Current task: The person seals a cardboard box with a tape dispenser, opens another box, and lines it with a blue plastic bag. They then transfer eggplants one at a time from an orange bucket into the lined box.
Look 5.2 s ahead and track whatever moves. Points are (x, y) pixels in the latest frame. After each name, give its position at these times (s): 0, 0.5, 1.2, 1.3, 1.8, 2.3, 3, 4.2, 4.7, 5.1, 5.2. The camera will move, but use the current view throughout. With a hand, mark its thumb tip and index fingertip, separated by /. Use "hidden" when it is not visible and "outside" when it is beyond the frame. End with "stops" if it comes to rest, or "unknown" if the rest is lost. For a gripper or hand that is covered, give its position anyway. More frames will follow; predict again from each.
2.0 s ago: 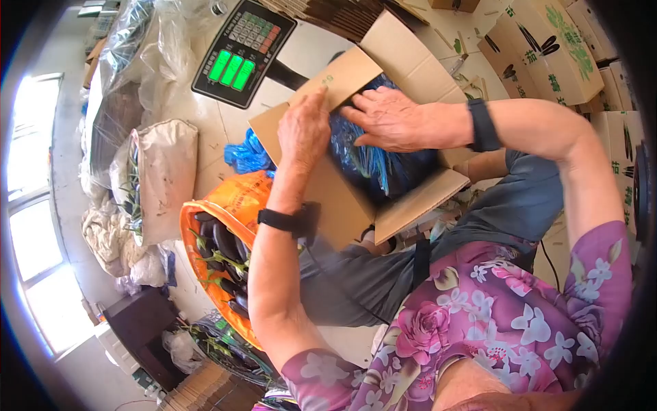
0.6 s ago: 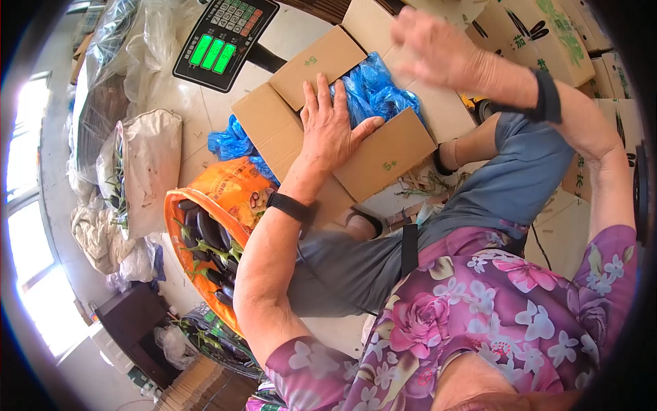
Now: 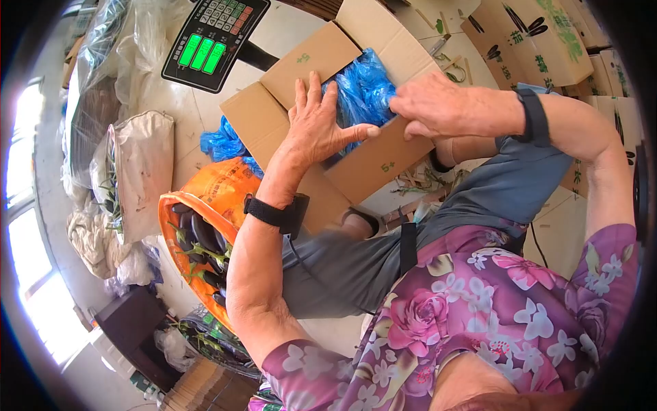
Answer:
filled cardboard box with green print: (339, 113) (341, 114) (335, 124) (331, 127) (349, 112) (351, 117) (340, 126) (352, 111) (352, 106) (344, 108) (349, 104)
yellow tape dispenser: (476, 99) (476, 99) (476, 99) (476, 99) (476, 99) (476, 99) (476, 99) (476, 99) (479, 106) (477, 103) (479, 72)
left hand: (375, 133)/(328, 81) (381, 136)/(336, 79) (272, 103)/(240, 87) (239, 117)/(233, 118) (345, 95)/(313, 64) (350, 95)/(319, 66) (355, 178)/(345, 106) (337, 71)/(314, 40) (332, 39)/(317, 24) stops
right hand: (415, 138)/(407, 111) (407, 49)/(412, 32) (365, 104)/(338, 52) (362, 107)/(326, 51) (367, 103)/(324, 52) (353, 64)/(322, 36) (299, 71)/(294, 50) (353, 13)/(341, 4) (489, 106)/(480, 96) (489, 111)/(491, 94) (486, 83)/(488, 64)

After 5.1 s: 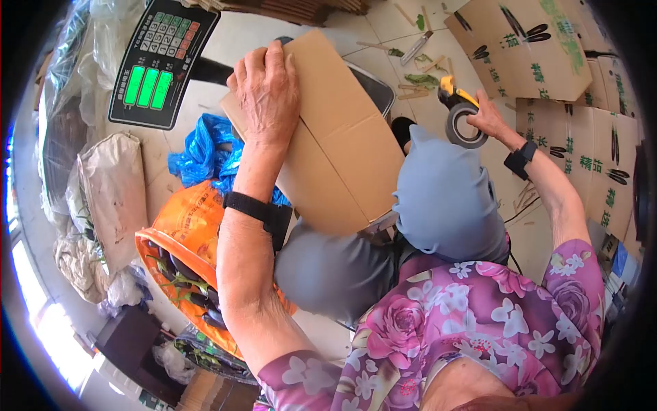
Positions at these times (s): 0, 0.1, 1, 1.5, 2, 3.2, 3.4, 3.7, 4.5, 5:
filled cardboard box with green print: (316, 136) (321, 129) (325, 140) (325, 140) (325, 140) (325, 140) (312, 128) (331, 122) (339, 165) (338, 162)
yellow tape dispenser: (460, 111) (466, 84) (348, 86) (338, 112) (370, 109) (364, 111) (364, 121) (351, 138) (346, 143) (337, 140)
left hand: (290, 59)/(279, 41) (293, 59)/(281, 38) (225, 113)/(274, 118) (220, 165)/(234, 170) (263, 161)/(269, 172) (275, 136)/(274, 131) (247, 83)/(227, 69) (303, 53)/(278, 20) (330, 43)/(328, 28) (319, 44)/(319, 32)
right hand: (472, 117)/(475, 99) (473, 94)/(475, 70) (383, 110)/(332, 61) (370, 130)/(316, 87) (389, 126)/(345, 95) (387, 118)/(348, 85) (392, 121)/(355, 84) (391, 130)/(359, 93) (384, 130)/(360, 97) (385, 129)/(360, 100)

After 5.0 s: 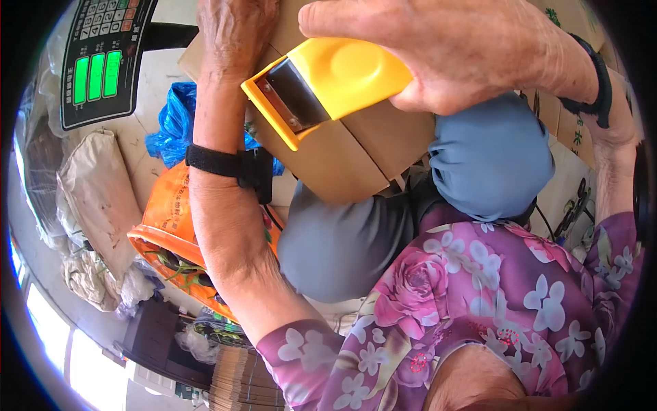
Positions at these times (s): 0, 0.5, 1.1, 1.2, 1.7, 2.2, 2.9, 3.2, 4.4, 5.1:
filled cardboard box with green print: (328, 118) (299, 105) (288, 91) (295, 83) (317, 89) (291, 89) (262, 92) (266, 87) (258, 90) (248, 84)
yellow tape dispenser: (323, 87) (325, 78) (442, 19) (432, 20) (417, 33) (271, 84) (373, 37) (428, 27) (219, 84) (438, 26)
left hand: outside outside outside outside (259, 97)/(285, 84) (195, 121)/(223, 99) (191, 98)/(199, 87) (193, 99)/(202, 87) (172, 83)/(200, 77) (169, 93)/(196, 108)
right hand: (398, 66)/(355, 23) (404, 64)/(350, 16) (467, 29)/outside (456, 28)/outside (437, 45)/(415, 8) (346, 68)/(285, 30) (420, 47)/(401, 1) (451, 40)/(445, 3) (283, 48)/(248, 21) (456, 45)/(453, 8)

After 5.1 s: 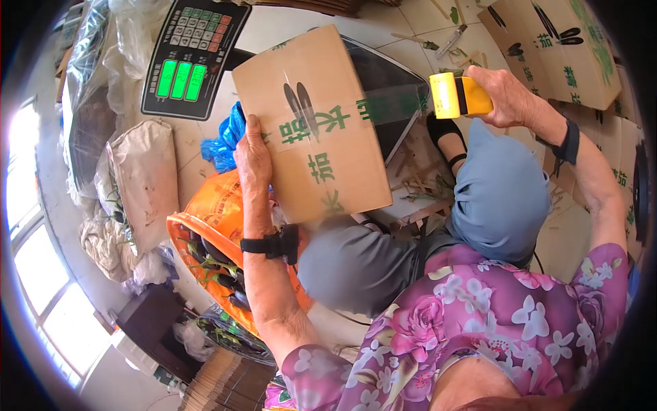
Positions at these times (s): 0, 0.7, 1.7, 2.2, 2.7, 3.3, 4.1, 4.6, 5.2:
filled cardboard box with green print: (313, 125) (312, 130) (411, 106) (374, 152) (363, 104) (366, 109) (372, 105) stops
yellow tape dispenser: (459, 96) (453, 101) (483, 23) (366, 110) (470, 62) (449, 67) (346, 131) (338, 137) (334, 131)
left hand: (249, 115)/(264, 131) (245, 120)/(268, 135) (443, 139)/(437, 84) (310, 180)/(326, 174) (247, 116)/(250, 106) (269, 119)/(259, 102) (288, 155)/(307, 144) (297, 153)/(313, 150) (240, 188)/(245, 186)
right hand: (472, 112)/(472, 80) (467, 110)/(465, 85) (491, 3)/(475, 9) (354, 108)/(355, 98) (492, 56)/(456, 50) (460, 89)/(439, 53) (378, 159)/(335, 99) (373, 163)/(332, 114) (373, 146)/(334, 107)

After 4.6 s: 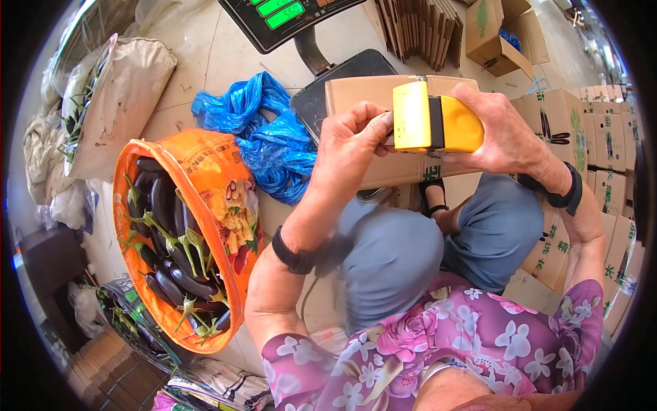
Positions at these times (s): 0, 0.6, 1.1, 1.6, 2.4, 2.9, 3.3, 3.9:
filled cardboard box with green print: (398, 134) (398, 134) (398, 134) (398, 134) (394, 132) (399, 135) (417, 130) (433, 123)
yellow tape dispenser: (436, 121) (427, 119) (395, 120) (402, 121) (410, 120) (397, 124) (507, 124) (491, 132)
left hand: (391, 117)/(398, 124) (248, 143)/(253, 144) (296, 140)/(301, 147) (330, 132)/(324, 138) (324, 107)/(324, 100) (351, 91)/(321, 69) (348, 91)/(314, 77) (348, 87)/(316, 71)
right hand: (450, 155)/(447, 101) (447, 145)/(442, 99) (416, 133)/(410, 98) (416, 136)/(406, 99) (418, 139)/(411, 104) (430, 132)/(422, 91) (521, 137)/(524, 109) (499, 146)/(503, 120)

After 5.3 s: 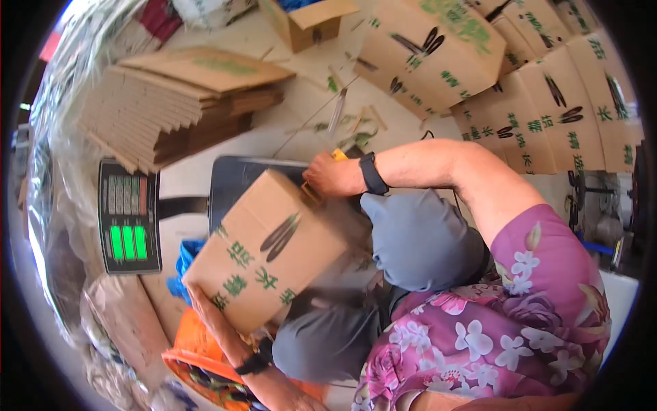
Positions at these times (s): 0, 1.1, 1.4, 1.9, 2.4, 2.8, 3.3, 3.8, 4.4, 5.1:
filled cardboard box with green print: (265, 250) (297, 205) (319, 146) (456, 19) outside (471, 8) (466, 3) (466, 3) (466, 3) hidden
yellow tape dispenser: (328, 170) (409, 160) stops
flattened cardboard box: (210, 68) (210, 68) (210, 68) (210, 68) (210, 68) (210, 68) (210, 68) (195, 61) (201, 57) (236, 60)
left hand: (189, 284)/(194, 274) (234, 260)/(257, 244) (183, 206)/(212, 183) outside outside outside (229, 101)/(219, 94) (264, 164)/(265, 157) (280, 172)/(281, 163) (282, 182)/(279, 174)
right hand: (325, 189)/(324, 181) (337, 171)/(330, 163) (394, 144)/(376, 150) (498, 87)/(476, 98) (510, 65)/(508, 50) (503, 78)/(507, 70) (399, 126)/(394, 116) (195, 91)/(200, 75) (244, 83)/(203, 70) (253, 35)/(210, 15)

